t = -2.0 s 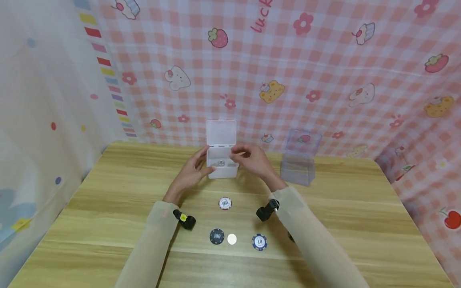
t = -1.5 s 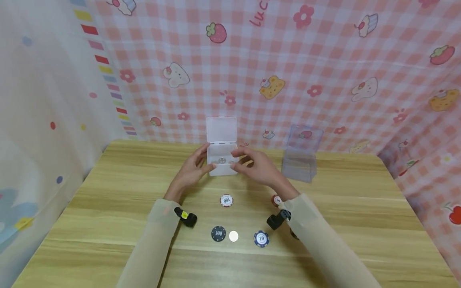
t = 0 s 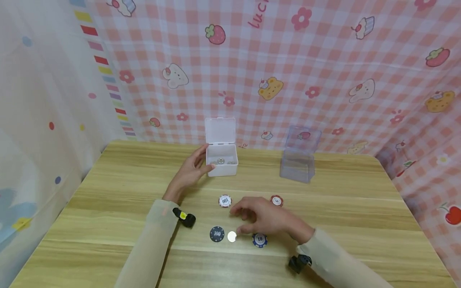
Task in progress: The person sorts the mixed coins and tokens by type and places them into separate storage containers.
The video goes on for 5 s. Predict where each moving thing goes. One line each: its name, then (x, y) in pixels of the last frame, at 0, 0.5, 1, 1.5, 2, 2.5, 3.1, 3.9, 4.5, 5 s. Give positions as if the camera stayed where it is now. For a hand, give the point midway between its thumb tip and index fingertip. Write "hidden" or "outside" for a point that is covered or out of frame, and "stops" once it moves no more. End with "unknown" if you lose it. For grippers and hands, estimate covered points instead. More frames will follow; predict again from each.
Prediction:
silver coin: (232, 236) (232, 236) (231, 237) (233, 237) (233, 236) (233, 232) (232, 206) (230, 170) (234, 158) (233, 151)
right hand: (232, 218) (231, 232) (231, 232) (232, 232) (232, 229) (234, 225) (235, 201) (233, 168) (237, 156) (236, 149)

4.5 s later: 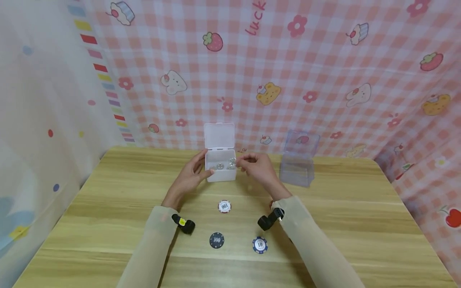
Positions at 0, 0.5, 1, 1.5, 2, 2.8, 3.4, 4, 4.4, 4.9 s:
right hand: (236, 161) (234, 153) (235, 151) (235, 153) (235, 162) (246, 177) (258, 175) (279, 160) (292, 159) (302, 162)

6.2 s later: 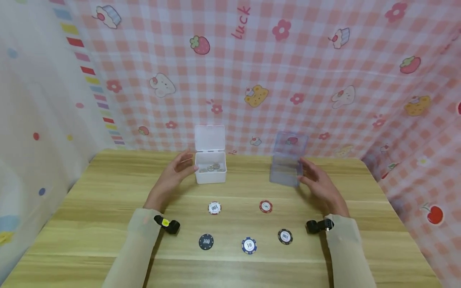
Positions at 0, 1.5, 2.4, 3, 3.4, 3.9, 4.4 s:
white 100 poker chip: (214, 208) (214, 208) (216, 207) (215, 207) (219, 205) (230, 201) (240, 196)
left hand: (195, 157) (208, 193) (216, 206) (216, 207) (220, 205) (230, 202) (240, 197)

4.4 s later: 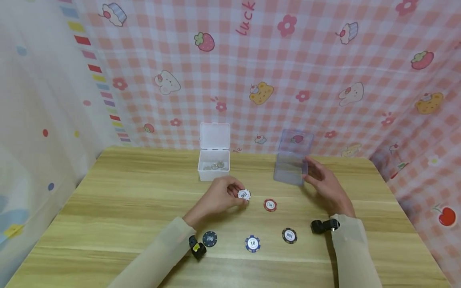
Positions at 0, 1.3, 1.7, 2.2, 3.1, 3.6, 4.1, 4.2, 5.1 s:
white 100 poker chip: (244, 194) (271, 170) (277, 165) (283, 157) (282, 172) stops
left hand: (244, 195) (269, 171) (275, 166) (281, 159) (284, 155) (280, 154) (277, 166) (277, 169) (268, 198)

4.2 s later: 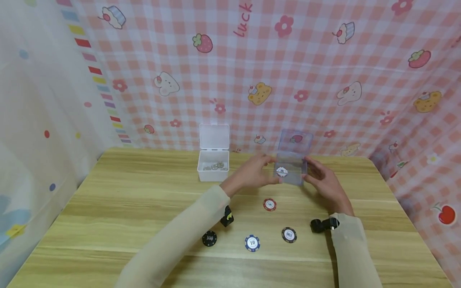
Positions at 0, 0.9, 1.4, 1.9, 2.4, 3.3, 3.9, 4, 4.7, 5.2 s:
red poker chip: (269, 205) (269, 205) (270, 204) (270, 205) (271, 202) (281, 180) (285, 166) (285, 164) (286, 166) (292, 179)
left hand: (276, 169) (268, 199) (268, 203) (267, 204) (268, 202) (278, 180) (282, 167) (282, 165) (284, 163) (282, 157)

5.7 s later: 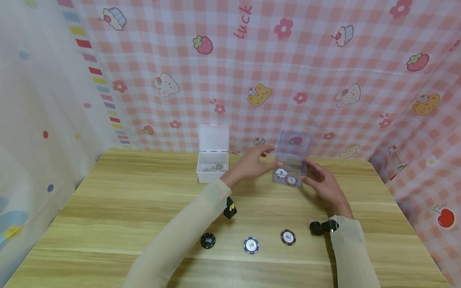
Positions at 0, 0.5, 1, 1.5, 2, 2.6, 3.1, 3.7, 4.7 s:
black 100 poker chip: (208, 241) (208, 241) (208, 241) (208, 241) (208, 241) (208, 241) (211, 239) (211, 239) (221, 217)
left hand: (276, 155) (270, 160) (255, 167) (238, 183) (223, 201) (215, 225) (211, 237) (212, 237) (221, 215)

